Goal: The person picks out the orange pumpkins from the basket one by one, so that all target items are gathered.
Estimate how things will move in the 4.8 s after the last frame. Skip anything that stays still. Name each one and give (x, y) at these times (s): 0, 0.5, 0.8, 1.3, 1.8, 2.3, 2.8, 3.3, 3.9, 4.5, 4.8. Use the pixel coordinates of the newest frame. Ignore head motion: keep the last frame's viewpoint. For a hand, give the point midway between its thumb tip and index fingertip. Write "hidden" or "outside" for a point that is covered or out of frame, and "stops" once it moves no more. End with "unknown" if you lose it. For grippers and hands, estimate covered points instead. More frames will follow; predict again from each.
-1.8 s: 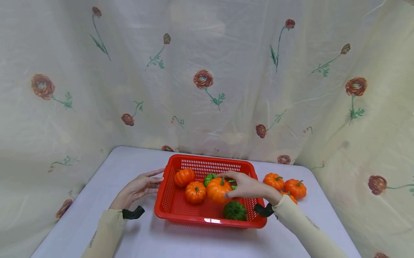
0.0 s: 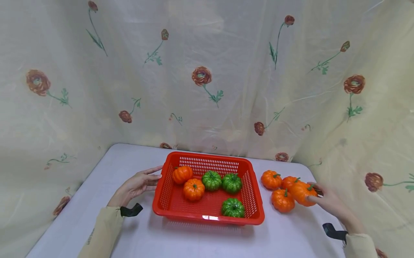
orange pumpkin: (303, 193) (308, 202) (307, 205) stops
right hand: (304, 185) (308, 193) (307, 195) (303, 196) (304, 194) (307, 188) (298, 175) (272, 165) (237, 165) (212, 176) (205, 180)

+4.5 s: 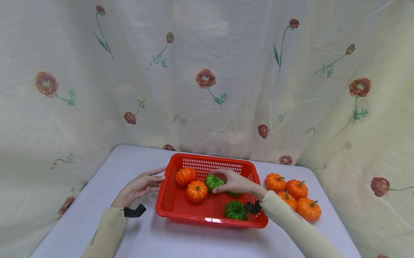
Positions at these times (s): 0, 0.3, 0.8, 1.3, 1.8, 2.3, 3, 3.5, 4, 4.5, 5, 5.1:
orange pumpkin: (197, 191) (197, 191) (197, 191) (196, 192) (195, 194) (196, 195) (205, 193) (221, 187) (248, 188) (279, 188) (310, 191) (314, 191)
right hand: (216, 177) (208, 181) (204, 181) (203, 185) (201, 186) (203, 187) (211, 185) (228, 180) (253, 181) (282, 183) (311, 186) (315, 186)

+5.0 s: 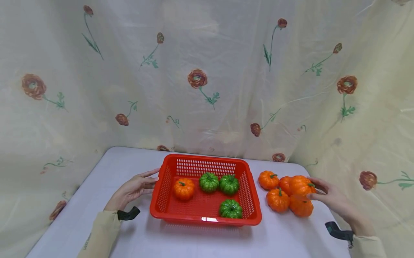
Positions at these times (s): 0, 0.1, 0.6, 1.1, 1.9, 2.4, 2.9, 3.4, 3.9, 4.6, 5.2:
orange pumpkin: (301, 187) (306, 187) (319, 190) (319, 196) (315, 198) stops
right hand: (303, 182) (307, 182) (320, 183) (321, 188) (316, 191) (316, 190) (319, 190) (317, 183) (297, 173) (252, 169) (217, 175)

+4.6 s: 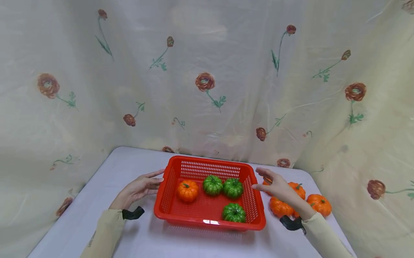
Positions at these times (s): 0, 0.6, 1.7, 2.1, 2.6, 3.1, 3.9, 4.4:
orange pumpkin: (188, 191) (188, 191) (186, 191) (187, 190) (189, 187) (197, 185) (231, 190) hidden
right hand: (257, 173) (221, 178) (195, 181) (194, 184) (195, 180) (203, 178) (236, 182) unknown

